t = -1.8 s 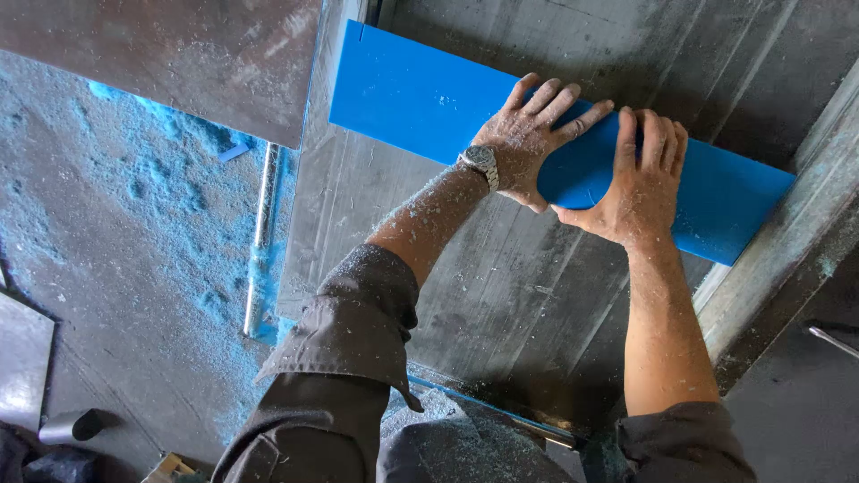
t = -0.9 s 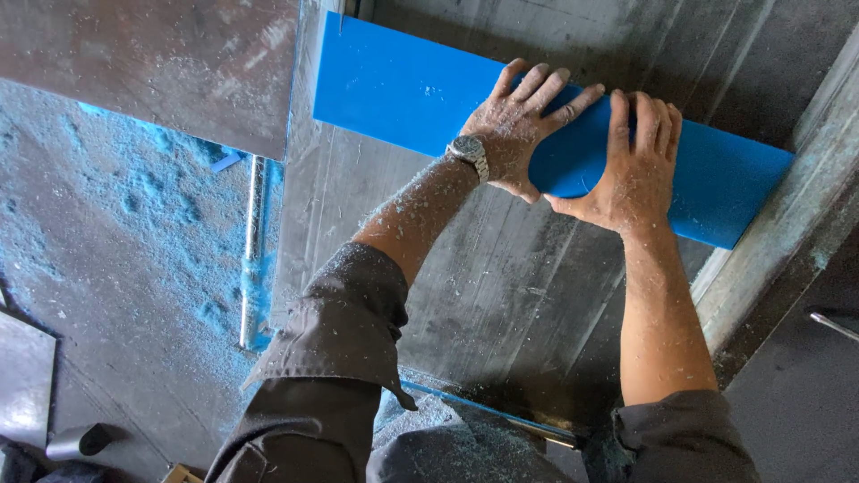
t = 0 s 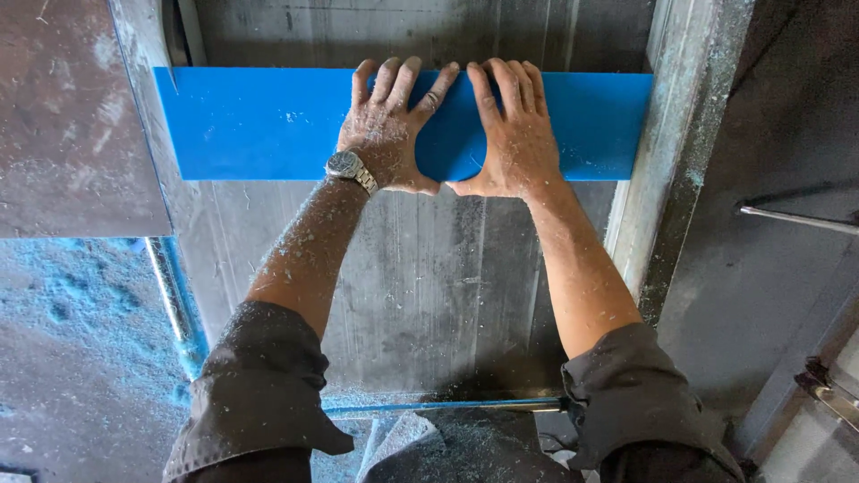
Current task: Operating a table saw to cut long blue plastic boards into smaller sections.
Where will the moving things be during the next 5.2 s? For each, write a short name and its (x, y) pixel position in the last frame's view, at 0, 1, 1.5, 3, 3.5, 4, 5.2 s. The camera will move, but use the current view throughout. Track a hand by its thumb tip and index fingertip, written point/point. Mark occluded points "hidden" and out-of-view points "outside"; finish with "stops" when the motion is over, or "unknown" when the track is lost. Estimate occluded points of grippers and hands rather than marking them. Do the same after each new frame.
short blue plastic board: (405, 125) (407, 115) (405, 102) outside outside outside hidden
metal saw fence: (678, 154) (678, 154) (678, 154) (678, 154) (678, 154) (678, 154) (612, 279)
left hand: (428, 196)/(454, 67) (428, 189)/(453, 57) (429, 175)/(452, 41) (429, 30)/outside outside (520, 155)/(508, 99) (633, 415)/(637, 381)
right hand: (454, 174)/(470, 69) (455, 168)/(471, 57) (454, 151)/(470, 43) (460, 13)/outside outside outside (589, 407)/(635, 403)

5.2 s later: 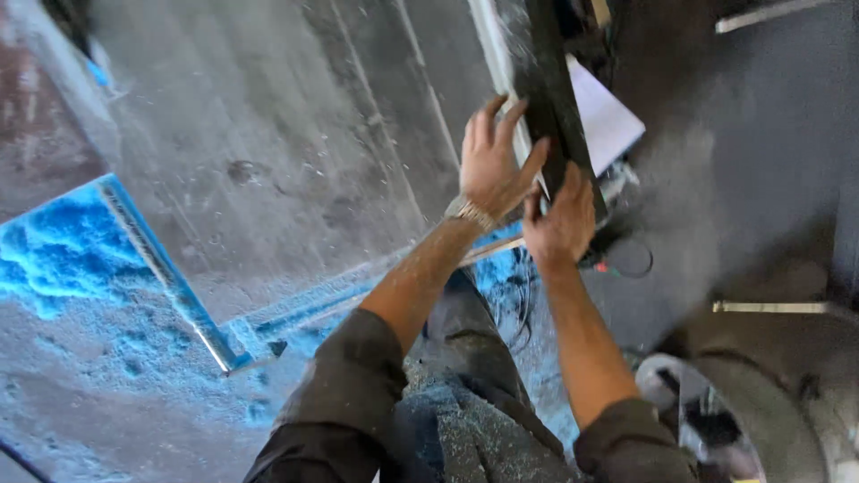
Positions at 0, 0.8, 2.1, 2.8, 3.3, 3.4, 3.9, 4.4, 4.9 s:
metal saw fence: (530, 81) (619, 107) (572, 178) (549, 198) (546, 186) (545, 184) (542, 172) (538, 155) (470, 26)
left hand: (541, 140)/(521, 97) (616, 106)/(607, 85) (592, 135)/(578, 120) (512, 281)/(502, 272) (513, 235)/(502, 226) (515, 234)/(504, 224) (514, 242)/(504, 226) (521, 313)/(510, 304) (413, 410)/(408, 404)
right hand: (533, 188)/(572, 159) (535, 194)/(579, 162) (559, 244)/(550, 252) (576, 252)/(555, 253) unknown

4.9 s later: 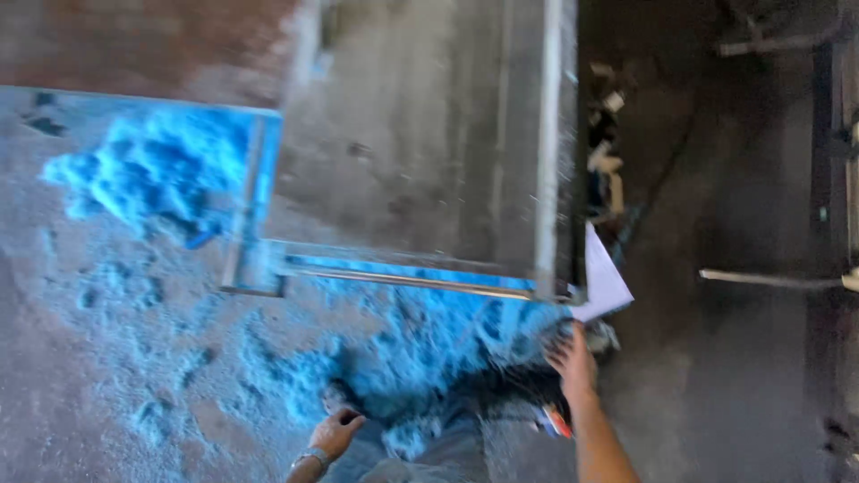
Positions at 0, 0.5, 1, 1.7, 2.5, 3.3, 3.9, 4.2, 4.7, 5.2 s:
long blue plastic board: hidden hidden hidden hidden outside outside (72, 64) (85, 62) (221, 116) (251, 131)
left hand: (363, 418)/(359, 416) (185, 457)/(193, 460) (117, 438)/(131, 438) outside outside/(31, 93) outside/(14, 156) (33, 112)/(11, 70) (51, 91)/(84, 37) (124, 110)/(155, 55) (148, 134)/(177, 74)
right hand: (572, 328)/(555, 337) (394, 418)/(401, 406) (231, 327)/(238, 343) (140, 272)/(150, 282) (66, 326)/(70, 342) (150, 224)/(150, 239) (196, 235)/(187, 227) (225, 229)/(231, 234) (400, 216)/(394, 221) (421, 190)/(425, 207)

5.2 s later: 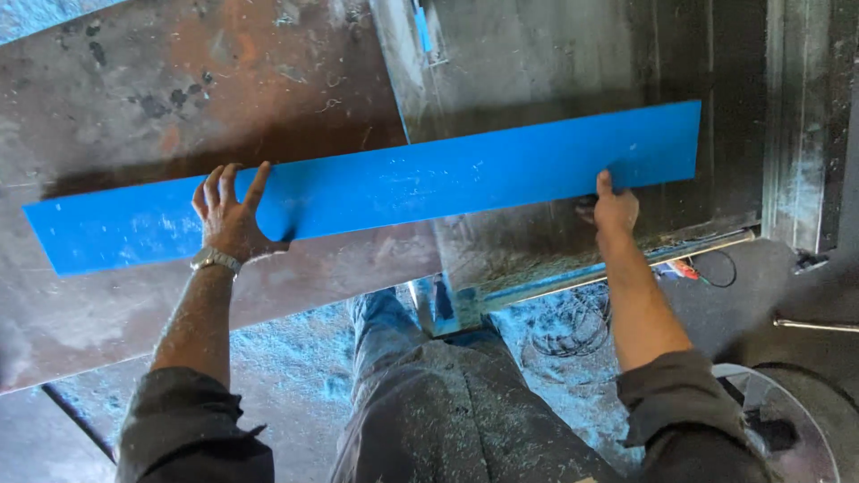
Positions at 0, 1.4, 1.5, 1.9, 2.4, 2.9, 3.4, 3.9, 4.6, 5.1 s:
long blue plastic board: (383, 188) (455, 119) (449, 117) (449, 108) (459, 98) (446, 102) (432, 96) (435, 94) (442, 85) (437, 84)
left hand: (284, 252)/(270, 167) (357, 204)/(340, 111) (356, 199)/(340, 106) (354, 185)/(340, 92) (354, 186)/(334, 84) (360, 184)/(342, 84) (359, 175)/(339, 72) (359, 174)/(340, 68) (357, 170)/(337, 68) (358, 165)/(338, 62)
right hand: (603, 171)/(602, 181) (681, 61)/(677, 86) (682, 59)/(674, 84) (680, 56)/(674, 78) (604, 92)/(654, 62) (527, 136)/(529, 37) (536, 126)/(531, 24) (532, 120)/(528, 18) (529, 115)/(516, 17) (536, 114)/(524, 16)

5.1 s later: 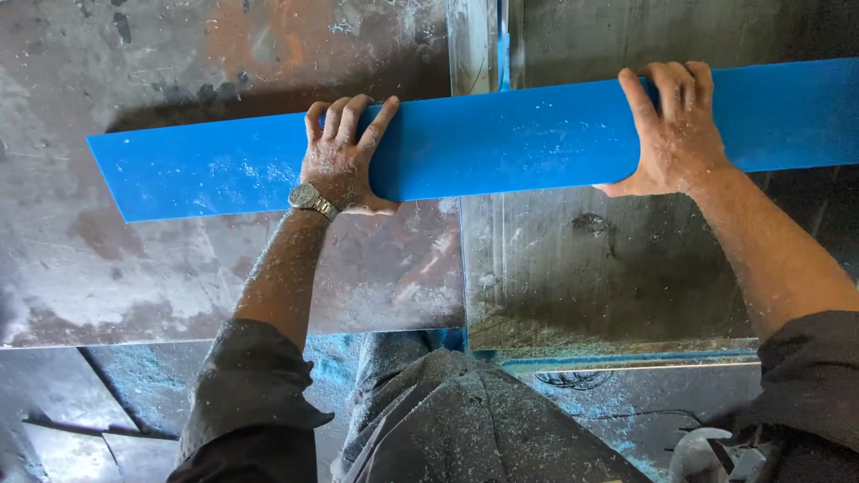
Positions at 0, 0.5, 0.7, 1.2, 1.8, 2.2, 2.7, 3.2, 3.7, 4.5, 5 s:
long blue plastic board: (503, 141) (502, 134) (500, 131) (499, 126) (499, 117) (501, 112) (507, 102) (519, 100) (506, 95) (501, 83) (511, 74)
left hand: (394, 213)/(394, 101) (394, 208)/(394, 93) (394, 208)/(393, 90) (392, 204)/(391, 84) (394, 196)/(392, 74) (394, 191)/(392, 69) (395, 183)/(394, 58) (388, 176)/(388, 57) (386, 174)/(388, 45) (392, 166)/(390, 35) (388, 159)/(392, 24)
right hand: (609, 191)/(628, 81) (611, 183)/(631, 70) (611, 182)/(630, 69) (612, 178)/(630, 62) (611, 168)/(632, 52) (615, 163)/(633, 45) (617, 156)/(634, 35) (606, 158)/(628, 28) (618, 147)/(631, 21) (619, 138)/(636, 12) (617, 129)/outside

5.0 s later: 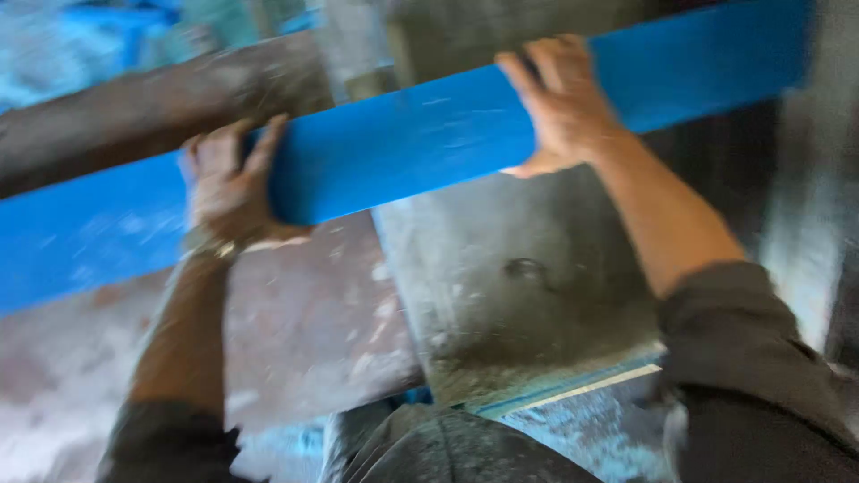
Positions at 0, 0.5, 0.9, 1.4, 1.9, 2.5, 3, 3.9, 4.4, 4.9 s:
long blue plastic board: (409, 142) (403, 138) (399, 134) (397, 127) (395, 123) (393, 114) (390, 107) (535, 23) outside hidden
blue plastic board section: hidden hidden hidden hidden hidden hidden hidden (167, 145) (119, 170) (126, 328)
left hand: (307, 240)/(281, 117) (304, 234)/(274, 117) (302, 234)/(272, 110) (306, 226)/(271, 103) (303, 221)/(268, 96) (302, 211)/(267, 89) (299, 208)/(262, 83) (284, 195)/(248, 60) (239, 223)/(195, 89) (252, 357)/(221, 263)
right hand: (521, 170)/(506, 60) (515, 167)/(501, 58) (523, 161)/(507, 52) (523, 156)/(507, 44) (525, 149)/(507, 38) (522, 139)/(507, 34) (520, 132)/(507, 28) (516, 93)/outside (502, 36)/outside unknown

